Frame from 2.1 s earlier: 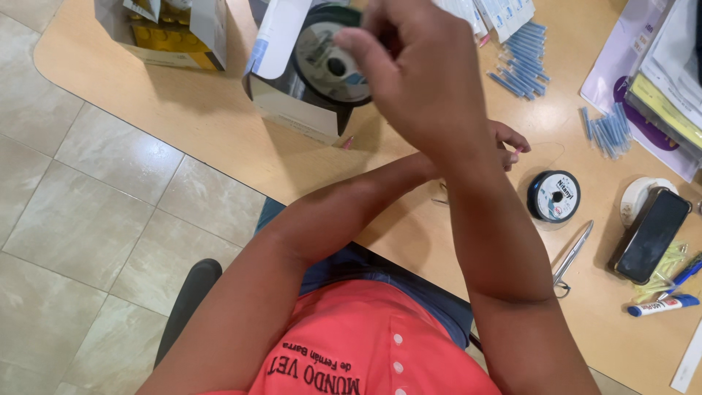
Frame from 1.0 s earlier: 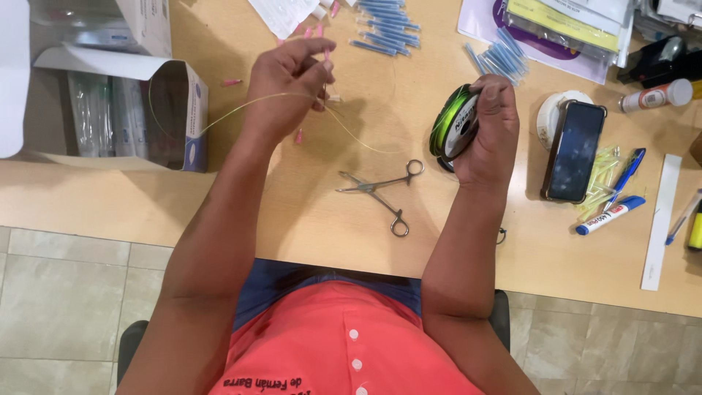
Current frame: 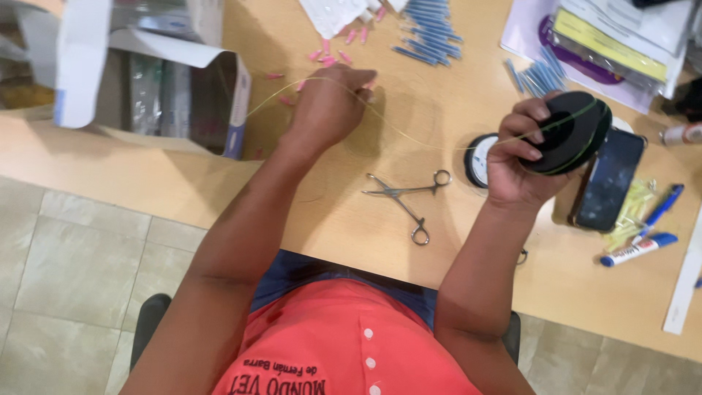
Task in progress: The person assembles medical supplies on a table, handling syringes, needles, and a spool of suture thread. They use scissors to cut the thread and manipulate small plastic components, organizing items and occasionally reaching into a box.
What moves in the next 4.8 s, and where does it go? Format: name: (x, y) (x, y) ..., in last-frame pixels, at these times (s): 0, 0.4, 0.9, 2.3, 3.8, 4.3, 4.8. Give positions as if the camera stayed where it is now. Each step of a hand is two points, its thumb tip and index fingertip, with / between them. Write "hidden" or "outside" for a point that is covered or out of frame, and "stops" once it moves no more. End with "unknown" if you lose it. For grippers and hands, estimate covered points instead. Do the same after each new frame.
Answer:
spool of green thread: (565, 133) (563, 142) (484, 200) (489, 244) (447, 79) outside outside
white and blue cardboard needle box: (170, 97) (170, 97) (170, 97) (170, 97) (170, 97) (170, 97) (148, 102)
needle with pink hub: (370, 87) (365, 92) (358, 98) stops
left hand: (361, 93)/(354, 99) (372, 134)/(360, 51) (416, 208)/(411, 211) (367, 197)/(369, 114) (346, 173)/(308, 105) (244, 169)/(207, 134) (161, 162)/(141, 153)
right hand: (583, 150)/(558, 98) (569, 141)/(561, 101) (461, 152)/(415, 139) (489, 209)/(472, 207) (452, 97)/(454, 83) outside (252, 11)/outside

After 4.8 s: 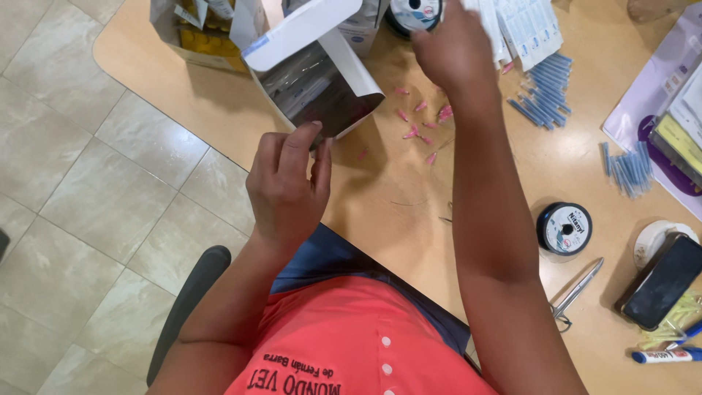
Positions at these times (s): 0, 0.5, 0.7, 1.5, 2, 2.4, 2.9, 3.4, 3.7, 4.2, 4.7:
spool of green thread: (415, 11) (414, 27) stops
white and blue cardboard needle box: (316, 82) (292, 83) (297, 82) (322, 83) stops
strip of packaged green needles: hidden hidden hidden (549, 165) (533, 189) (506, 187) (508, 192) (523, 227) (525, 230) (522, 229) (515, 229)
left hand: (321, 137)/(316, 126) (331, 149)/(328, 131) (317, 142)/(317, 127) (494, 191)/(497, 154) (479, 182)/(477, 164) (473, 180)/(478, 154) (474, 191)/(462, 120) (473, 244)/(461, 222) stops
right hand: (420, 33)/(433, 12) (307, 64)/(308, 71) (330, 49)/(330, 49) (569, 160)/(560, 145) (537, 187)/(549, 186) (517, 203)/(514, 205) (523, 209)/(513, 215) (525, 216)/(530, 227) (526, 217)/(528, 228) (521, 217)/(527, 228) (514, 218)/(522, 227)

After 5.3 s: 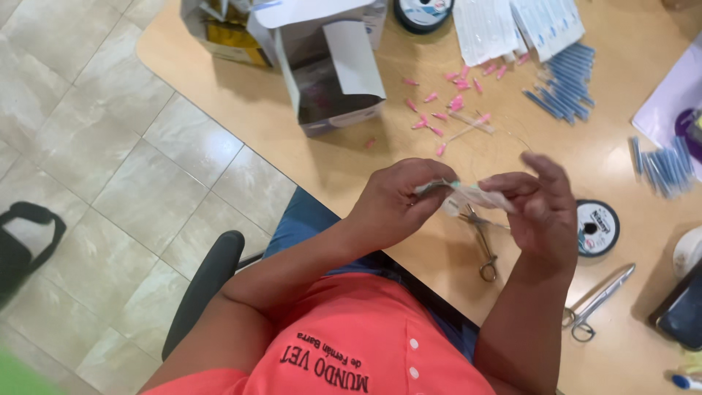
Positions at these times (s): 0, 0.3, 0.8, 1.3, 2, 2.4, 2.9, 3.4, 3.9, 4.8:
spool of blue thread: (595, 228) (595, 228) (595, 228) (595, 228) (595, 228) (595, 228) (595, 228) (571, 189) (547, 153) (562, 125)
white and blue cardboard needle box: (331, 71) (331, 71) (312, 54) (318, 52) (319, 53) (324, 47) (334, 75) stops
strip of packaged green needles: (465, 195) (443, 167) (315, 72) hidden hidden hidden (335, 92) stops
left hand: (444, 190)/(454, 181) (423, 178)/(421, 148) (348, 170)/(338, 149) (345, 167)/(339, 161) (364, 156)/(348, 114) (370, 147)/(348, 135) (473, 131)/(471, 85) (581, 190)/(571, 149) (548, 148)/(554, 136) (546, 112)/(551, 116)
right hand: (532, 204)/(527, 155) (452, 183)/(460, 159) (337, 95)/(330, 89) (335, 86)/(325, 69) (359, 88)/(350, 89) (355, 93)/(352, 86) (567, 208)/(636, 190) (554, 206)/(640, 168) (553, 200)/(553, 193) (616, 196)/(621, 196)

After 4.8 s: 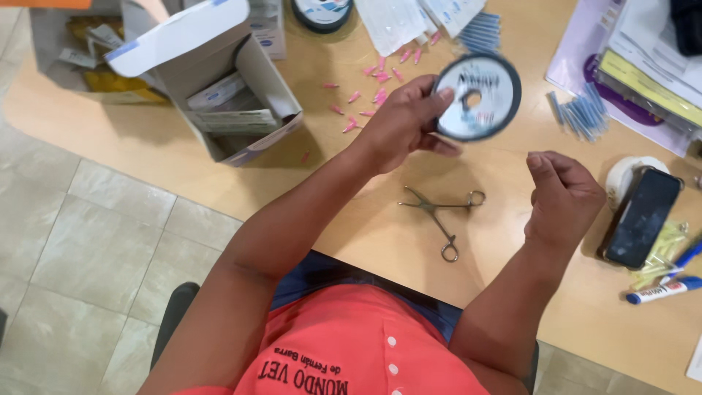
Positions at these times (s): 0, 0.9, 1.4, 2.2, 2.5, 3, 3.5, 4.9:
spool of green thread: (322, 10) (322, 10) (322, 10) (322, 10) (322, 10) (322, 10) (322, 10) (546, 155)
spool of blue thread: (474, 98) (498, 135) (482, 112) (481, 95) (487, 78) (227, 111) (232, 115) (232, 115)
left hand: (451, 93)/(459, 94) (476, 148)/(479, 125) (469, 122)/(471, 101) (463, 104)/(469, 92) (460, 104)/(463, 92) (399, 37)/(439, 64) (379, 43)/(399, 63) (420, 63)/(432, 77)
right hand: (535, 155)/(539, 154) (565, 122)/(564, 125) (460, 137)/(461, 133) (512, 135)/(513, 121) (478, 98)/(538, 70) (241, 113)/(228, 68) outside (518, 171)/(565, 126)

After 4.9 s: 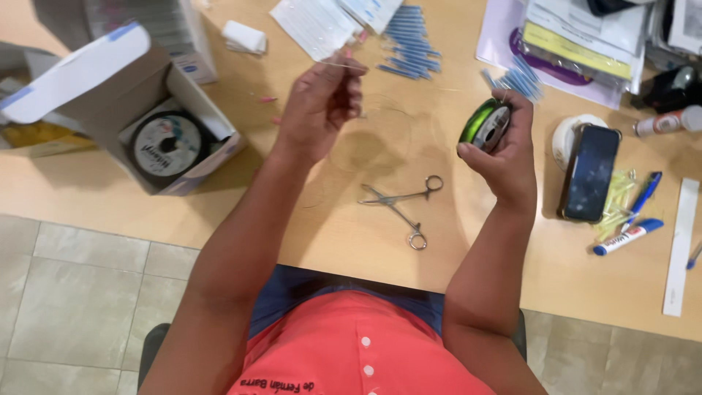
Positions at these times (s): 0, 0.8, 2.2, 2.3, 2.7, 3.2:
spool of green thread: (485, 127) (482, 142) stops
left hand: (343, 60)/(359, 71) (410, 114)/(401, 142) (368, 77)/(368, 106) (362, 70)/(365, 104) (417, 150)/(401, 166) (392, 106)/(393, 130)
right hand: (461, 147)/(495, 96) (444, 144)/(468, 120) (662, 147)/(633, 149) (605, 133)/(602, 134) (415, 160)/(431, 124) (574, 122)/(572, 124)

